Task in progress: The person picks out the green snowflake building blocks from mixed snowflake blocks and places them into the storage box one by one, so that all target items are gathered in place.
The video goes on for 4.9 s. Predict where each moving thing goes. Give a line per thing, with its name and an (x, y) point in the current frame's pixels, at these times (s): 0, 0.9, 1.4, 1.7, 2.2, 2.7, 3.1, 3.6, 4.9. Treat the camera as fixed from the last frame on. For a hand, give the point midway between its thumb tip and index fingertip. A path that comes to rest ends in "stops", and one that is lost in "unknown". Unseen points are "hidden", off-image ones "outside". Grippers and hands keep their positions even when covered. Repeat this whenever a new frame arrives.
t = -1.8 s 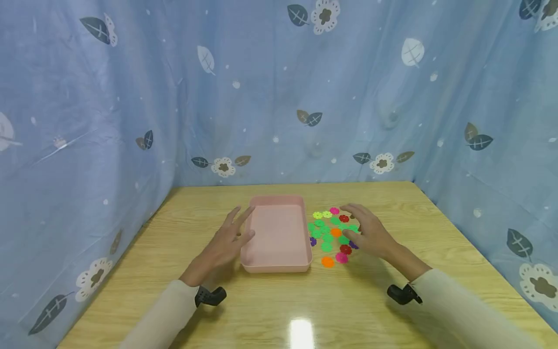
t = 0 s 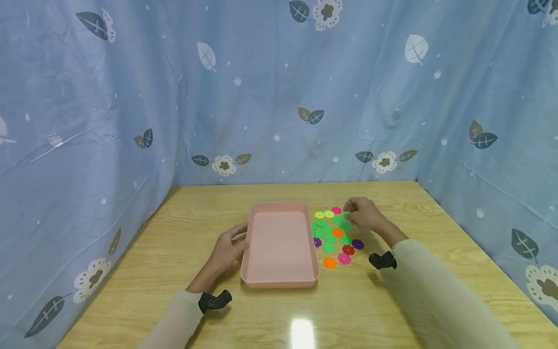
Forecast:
green snowflake block: (346, 215) (280, 211) (262, 221) (257, 224) stops
right hand: (348, 216) (281, 210) (264, 218) (260, 221) (266, 212) (293, 199) (319, 207) (343, 223) (348, 216)

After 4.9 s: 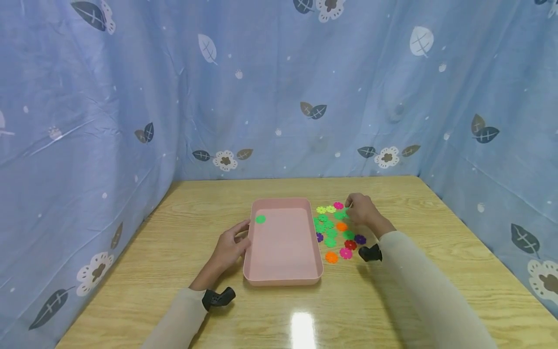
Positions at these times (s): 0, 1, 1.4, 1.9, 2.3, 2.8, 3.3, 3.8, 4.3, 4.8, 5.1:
green snowflake block: (346, 213) (293, 210) (280, 215) (274, 218) stops
right hand: (351, 211) (296, 208) (283, 213) (276, 217) (273, 218) (273, 217) (269, 211) (289, 209) (315, 202) (325, 210) (327, 215)

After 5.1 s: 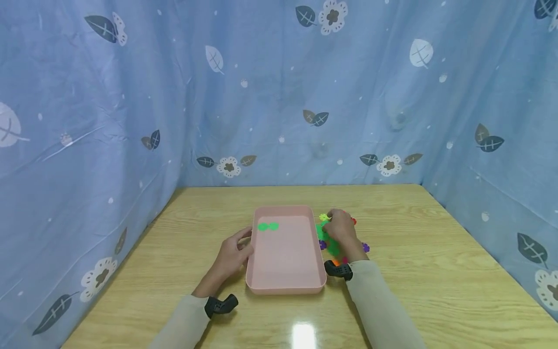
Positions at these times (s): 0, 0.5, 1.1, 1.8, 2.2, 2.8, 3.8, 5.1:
green snowflake block: hidden (326, 222) (309, 212) (282, 224) stops
right hand: (329, 221) (327, 221) (313, 210) (286, 222) (289, 223) (285, 224) (288, 214) (343, 217)

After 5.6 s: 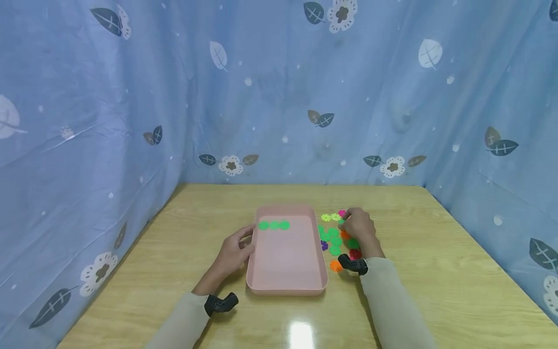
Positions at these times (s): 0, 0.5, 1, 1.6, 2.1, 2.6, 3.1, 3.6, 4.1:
green snowflake block: (342, 222) (337, 216) (320, 210) (298, 217) (293, 225) stops
right hand: (344, 224) (338, 215) (322, 206) (300, 214) (297, 226) (301, 224) (300, 224) (296, 219) (311, 210)

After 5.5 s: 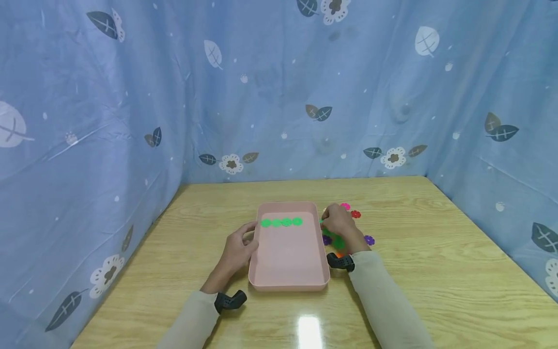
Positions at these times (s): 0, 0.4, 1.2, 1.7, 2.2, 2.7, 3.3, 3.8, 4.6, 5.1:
green snowflake block: (323, 224) (323, 220) (307, 218) stops
green snowflake block: hidden hidden hidden hidden hidden hidden hidden (336, 227) (335, 224) (328, 216)
right hand: (326, 225) (325, 222) (311, 213) (303, 219) (303, 219) (303, 212) (320, 204) (336, 214) (334, 225) (330, 212)

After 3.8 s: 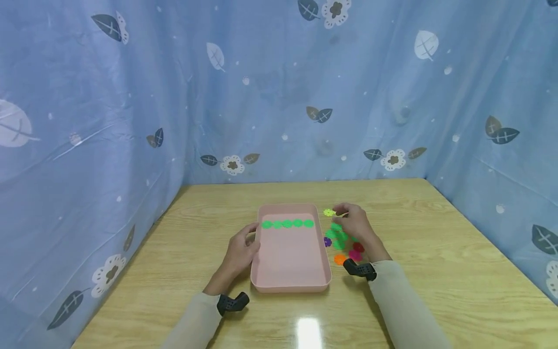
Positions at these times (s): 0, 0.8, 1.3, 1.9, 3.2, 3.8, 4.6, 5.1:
green snowflake block: (337, 228) (335, 225) (328, 217) (294, 207) (265, 234) stops
right hand: (336, 215) (334, 226) (330, 213) (297, 204) (272, 229) (273, 217) (306, 207) (331, 223)

